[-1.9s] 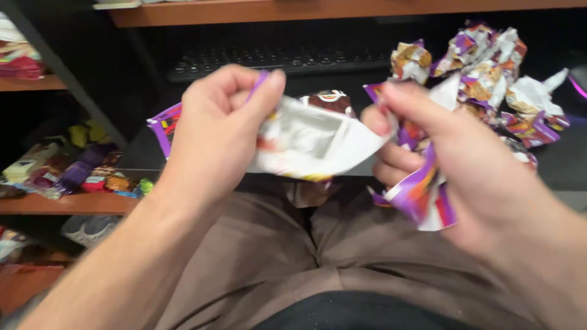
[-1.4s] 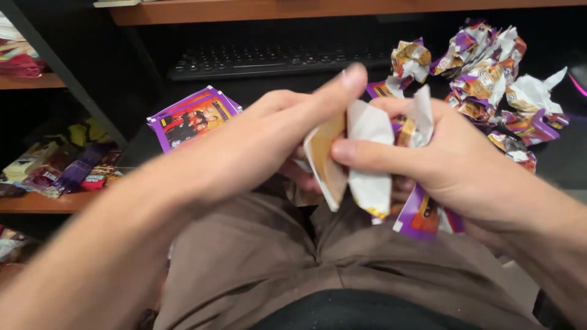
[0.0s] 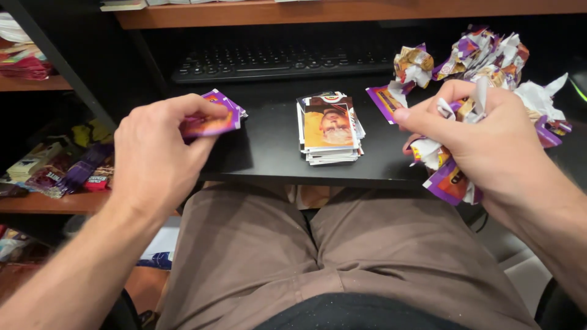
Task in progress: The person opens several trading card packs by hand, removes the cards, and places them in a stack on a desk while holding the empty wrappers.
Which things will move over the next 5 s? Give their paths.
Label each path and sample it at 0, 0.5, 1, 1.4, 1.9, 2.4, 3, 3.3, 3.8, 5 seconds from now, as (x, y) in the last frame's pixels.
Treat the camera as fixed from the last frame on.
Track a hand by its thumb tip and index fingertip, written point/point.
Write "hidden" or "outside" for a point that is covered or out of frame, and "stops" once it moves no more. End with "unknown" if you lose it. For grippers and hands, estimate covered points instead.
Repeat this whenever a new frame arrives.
bunch of crumpled empty wrappers: (451, 151) (418, 166) (403, 164) (399, 170) (423, 192) (443, 129) (458, 132) (458, 136) (446, 141) (441, 160)
purple and gold card pack: (206, 117) (315, 111) (341, 170) (308, 149) (362, 163) (370, 70) (425, 153) hidden hidden hidden
cards with clown face on top: hidden hidden hidden hidden (338, 154) (344, 115) (334, 118) stops
purple and gold card pack: hidden (199, 120) (199, 120) (199, 120) (199, 120) (199, 120) (199, 120) (224, 112) (211, 110) (307, 283)
left hand: (219, 128)/(227, 118) (324, 97)/(308, 74) (352, 114)/(350, 128) (297, 88)/(292, 114) (366, 84)/(346, 148) (326, 88)/(312, 141) (326, 109)/(292, 131) (246, 130)/(235, 99) (227, 119)/(228, 108) (303, 270)/(295, 265)
right hand: (399, 114)/(428, 126) (363, 129)/(359, 113) (352, 137)/(359, 143) (347, 123)/(358, 134) (344, 163)/(334, 176) (398, 99)/(423, 113) (443, 105)/(461, 115) (415, 115)/(441, 119) (403, 119)/(431, 132) (373, 138)/(361, 126)

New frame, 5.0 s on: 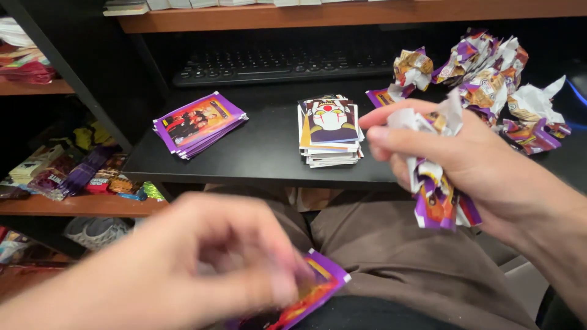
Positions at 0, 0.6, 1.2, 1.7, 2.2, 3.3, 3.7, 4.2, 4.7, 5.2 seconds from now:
bunch of crumpled empty wrappers: (434, 165) (379, 203) (415, 212) (412, 218) (410, 188) (383, 209) (396, 179) (447, 129) (475, 127) (451, 165)
purple and gold card pack: (298, 289) (311, 206) (296, 134) (338, 188) (281, 130) (313, 181) (357, 122) (375, 84) (452, 67) (429, 112)
cards with blue-shirted figure on top: hidden hidden (332, 134) (323, 166) (313, 131) (297, 139) (350, 165) (369, 121) (319, 77) (323, 115)
left hand: (296, 275)/(289, 270) (330, 152)/(322, 175) (295, 50)/(291, 79) (344, 87)/(346, 138) (280, 50)/(287, 91) (289, 82)/(313, 130) (392, 106)/(310, 157) (358, 99)/(338, 161) (312, 74)/(289, 119) (346, 272)/(333, 242)
right hand: (367, 143)/(355, 131) (322, 169)/(325, 177) (351, 156)/(339, 166) (333, 143)/(344, 173) (331, 131)/(365, 156) (296, 175)/(306, 187) (348, 163)/(336, 164) (408, 106)/(409, 104) (470, 92)/(479, 99) (429, 110)/(413, 133)

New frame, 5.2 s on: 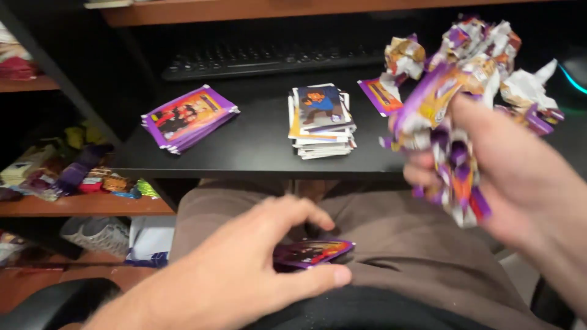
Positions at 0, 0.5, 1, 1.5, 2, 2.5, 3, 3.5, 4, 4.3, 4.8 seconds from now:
bunch of crumpled empty wrappers: (449, 156) (425, 264) (409, 252) (365, 230) (352, 248) (376, 249) (463, 125) (441, 162) (451, 166) (465, 158) (408, 189)
purple and gold card pack: (310, 252) (301, 264) (300, 242) (275, 230) (263, 235) (285, 250) (349, 86) (391, 177) hidden hidden hidden
cards with dark red-flecked picture on top: hidden hidden hidden hidden hidden (212, 217) hidden (311, 105) (317, 101) stops
purple and red card pack: (188, 115) (188, 115) (188, 115) (188, 115) (188, 115) (188, 115) (188, 115) (188, 115) (198, 114) (210, 81) hidden
left hand: (345, 264)/(332, 235) (272, 284)/(325, 272) (302, 248)/(318, 238) (293, 208)/(294, 221) (260, 176)/(262, 206) (299, 132)/(285, 153) (277, 125)/(254, 183) (307, 99)/(280, 126) (215, 125)/(212, 110) (218, 84)/(223, 90) (338, 128)/(343, 139)
right hand: (427, 101)/(412, 124) (370, 254)/(408, 274) (356, 244)/(368, 250) (314, 214)/(308, 212) (283, 219)/(286, 223) (296, 189)/(286, 221) (396, 98)/(428, 104) (409, 130)/(435, 143) (394, 127)/(428, 152) (401, 118)/(455, 142) (349, 154)/(344, 153)

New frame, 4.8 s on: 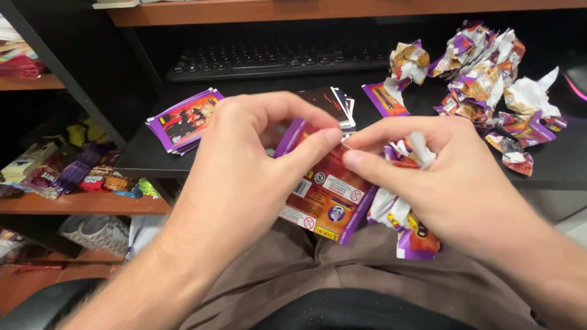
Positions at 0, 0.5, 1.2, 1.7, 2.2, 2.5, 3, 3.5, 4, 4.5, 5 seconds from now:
bunch of crumpled empty wrappers: (405, 192) (395, 182) (417, 189) (491, 108) (454, 139) (454, 156) (410, 180) (404, 187) (423, 195) (430, 169) (440, 167)
purple and red card pack: (326, 183) (304, 182) (365, 164) (405, 54) (418, 112) hidden hidden hidden hidden hidden hidden
cards with red and black picture on top: hidden hidden (331, 170) (304, 99) (322, 108) (322, 108) (322, 108) (322, 108) (322, 108) hidden hidden
purple and red card pack: (186, 118) (186, 118) (186, 118) (186, 118) (186, 118) (199, 115) hidden (319, 180) (275, 153) (353, 122) hidden
cards with red and yellow cartoon on top: hidden hidden hidden hidden hidden hidden hidden hidden (325, 151) (325, 155) (336, 52)
left hand: (336, 131)/(341, 141) (302, 121)/(299, 152) (352, 104)/(322, 183) (292, 68)/(248, 139) (292, 90)/(268, 110) (210, 126)/(203, 108) (319, 89)/(319, 74) (346, 124)/(341, 151) (283, 63)/(284, 88) (333, 113)/(318, 167) (284, 99)/(294, 161)
right hand: (346, 157)/(341, 156) (339, 135)/(345, 141) (328, 168)/(360, 180) (432, 99)/(460, 115) (426, 102)/(425, 99) (402, 117)/(434, 140) (360, 125)/(354, 115) (341, 156)/(341, 158) (369, 138)/(358, 144) (359, 140)/(373, 145) unknown

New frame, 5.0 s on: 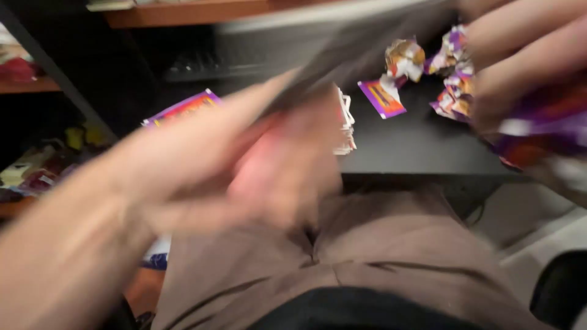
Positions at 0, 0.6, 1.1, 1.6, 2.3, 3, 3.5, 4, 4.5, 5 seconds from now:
bunch of crumpled empty wrappers: (443, 165) (455, 163) (431, 179) (417, 170) (374, 164) (404, 175) (524, 84) (454, 154) (442, 160) (413, 168)
cards with red and yellow cartoon on top: (339, 50) (320, 106) (320, 106) (320, 106) (320, 106) (320, 106) hidden hidden hidden hidden
purple and red card pack: (183, 108) (183, 108) (202, 103) (338, 111) (260, 167) (341, 134) hidden hidden hidden hidden
cards with pale-suited figure on top: hidden hidden hidden hidden hidden (317, 184) (321, 72) (320, 107) stops
purple and gold card pack: hidden hidden hidden (170, 106) (170, 106) (170, 106) (170, 106) (210, 117) (207, 123) (285, 90)
left hand: (286, 99)/(298, 161) (256, 103)/(237, 101) (219, 129)/(217, 125) (317, 122)/(297, 94) (293, 122)/(296, 143) (328, 133)/(311, 182) (303, 62)/(282, 111) (235, 126)/(224, 108) (225, 138)/(219, 117) (274, 67)/(242, 70)

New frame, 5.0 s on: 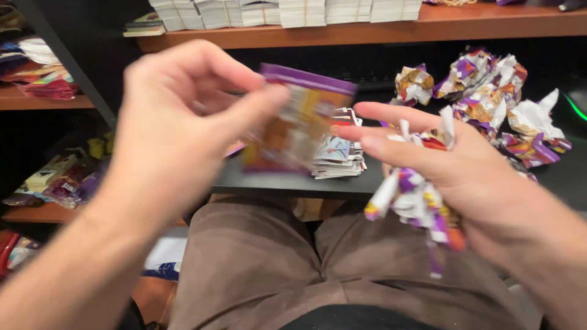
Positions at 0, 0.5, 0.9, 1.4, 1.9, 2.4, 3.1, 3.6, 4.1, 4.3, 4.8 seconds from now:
bunch of crumpled empty wrappers: (417, 192) (394, 197) (412, 218) (422, 194) (501, 140) (490, 164) (415, 181) (383, 202) (402, 205) (430, 172) (512, 133)
purple and gold card pack: (298, 119) (334, 215) (288, 195) (362, 171) (485, 100) hidden hidden hidden hidden hidden hidden
cards with orange and blue picture on top: hidden hidden (300, 159) (325, 193) (363, 148) (327, 129) (327, 129) (327, 129) (327, 129) hidden hidden
purple and gold card pack: hidden (199, 140) (199, 140) (199, 140) (199, 140) (199, 140) (322, 124) (291, 183) (347, 191) (374, 149) hidden
cards with green and red picture on top: hidden hidden hidden hidden hidden hidden hidden hidden (327, 177) (329, 153) (383, 113)
left hand: (287, 97)/(258, 99) (339, 150)/(335, 171) (277, 102)/(283, 119) (335, 141)/(335, 191) (349, 123)/(327, 165) (277, 123)/(257, 116) (321, 104)/(317, 90) (294, 121)/(292, 144) (348, 125)/(328, 176) (327, 129)/(292, 178) (361, 97)/(349, 137)
right hand: (363, 145)/(351, 117) (338, 168)/(343, 173) (346, 167)/(349, 171) (355, 169)/(361, 164) (512, 79)/(495, 82) (459, 74)/(472, 109) (368, 131)/(369, 121) (338, 148)/(346, 155) (334, 167)/(365, 179) (393, 137)/(408, 133) (512, 78)/(510, 94)

